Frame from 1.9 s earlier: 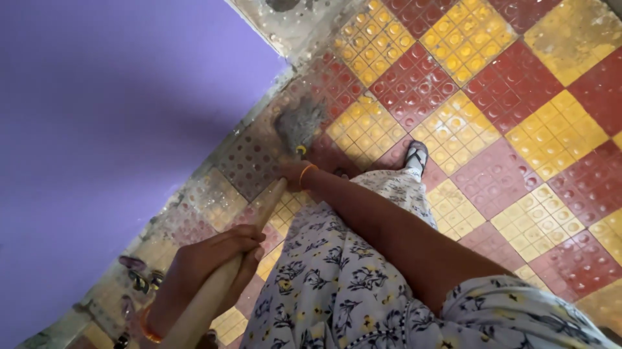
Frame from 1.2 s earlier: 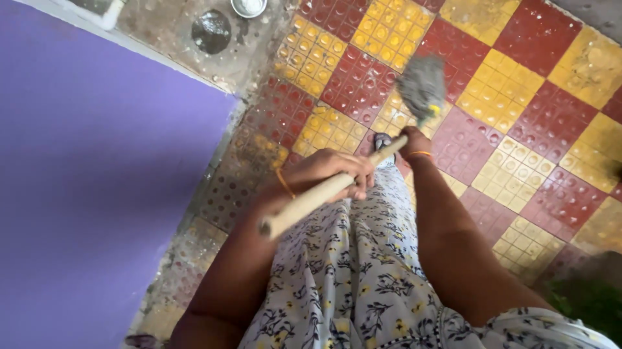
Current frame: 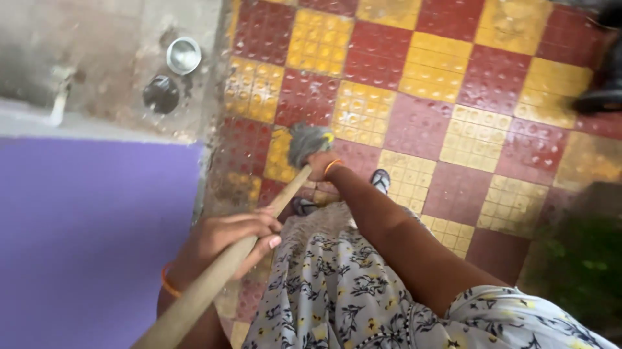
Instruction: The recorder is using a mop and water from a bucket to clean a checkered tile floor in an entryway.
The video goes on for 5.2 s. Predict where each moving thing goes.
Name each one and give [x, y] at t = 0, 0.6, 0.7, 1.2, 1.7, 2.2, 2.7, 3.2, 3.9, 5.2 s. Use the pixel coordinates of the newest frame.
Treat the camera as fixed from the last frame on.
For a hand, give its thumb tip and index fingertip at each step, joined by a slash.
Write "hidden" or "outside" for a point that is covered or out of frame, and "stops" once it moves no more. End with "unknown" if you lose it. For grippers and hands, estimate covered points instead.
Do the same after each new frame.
string mop with wooden handle: [295, 184] [474, 155] [475, 153] [385, 131] [393, 133] [492, 140] [399, 117] [401, 130] [525, 183] [566, 224]
left hand: [273, 239]/[271, 231] [487, 152]/[478, 151] [493, 147]/[485, 146] [413, 157]/[409, 152] [391, 163]/[393, 156] [513, 145]/[510, 146] [442, 122]/[443, 119] [406, 135]/[402, 142] [569, 180]/[564, 180] outside
right hand: [308, 180]/[303, 165] [464, 161]/[472, 155] [463, 154]/[469, 158] [363, 139]/[361, 129] [371, 143]/[371, 130] [478, 146]/[478, 141] [371, 126]/[372, 120] [381, 139]/[380, 130] [500, 190]/[505, 188] [529, 210]/[528, 205]

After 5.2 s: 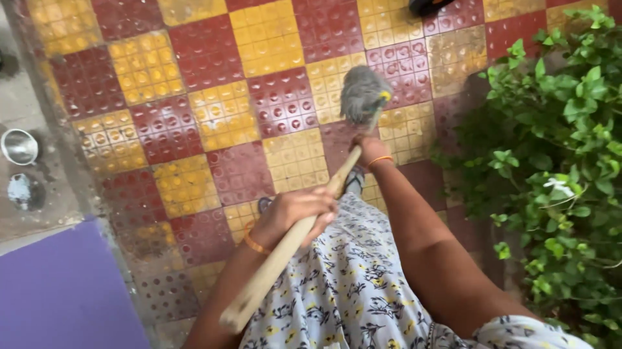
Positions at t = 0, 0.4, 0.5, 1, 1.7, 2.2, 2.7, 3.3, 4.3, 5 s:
string mop with wooden handle: [347, 166] [412, 159] [428, 178] [437, 134] [426, 174] [412, 177] [346, 169] [448, 216] [363, 173] [442, 187]
left hand: [329, 213]/[332, 214] [408, 159]/[411, 161] [432, 174]/[434, 172] [449, 140]/[454, 135] [423, 179]/[423, 178] [420, 210]/[417, 206] [365, 237]/[358, 230] [473, 245]/[467, 242] [395, 232]/[392, 222] [465, 199]/[461, 197]
right hand: [354, 153]/[352, 149] [416, 171]/[421, 155] [425, 187]/[436, 174] [443, 124]/[440, 125] [428, 181]/[433, 164] [402, 164]/[401, 164] [339, 153]/[335, 146] [431, 210]/[444, 198] [347, 164]/[343, 157] [423, 197]/[434, 178]

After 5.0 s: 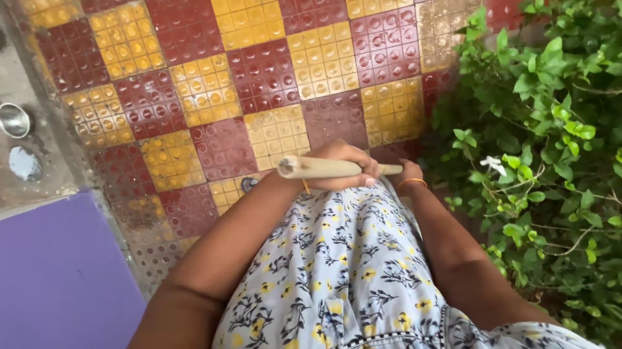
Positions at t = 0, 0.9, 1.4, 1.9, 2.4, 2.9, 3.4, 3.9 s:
string mop with wooden handle: [388, 169] [259, 178] [341, 208] [223, 227] [134, 318] [160, 257] [145, 252] [110, 338]
left hand: [370, 183]/[370, 180] [227, 256]/[224, 247] [301, 251]/[303, 241] [153, 325]/[159, 323] outside outside [81, 344]/[86, 341] outside
right hand: [385, 178]/[400, 160] [268, 169]/[268, 161] [354, 195]/[361, 185] [256, 189]/[258, 186] [169, 273]/[168, 266] [199, 208]/[202, 201] [179, 208]/[179, 202] [148, 297]/[145, 292]

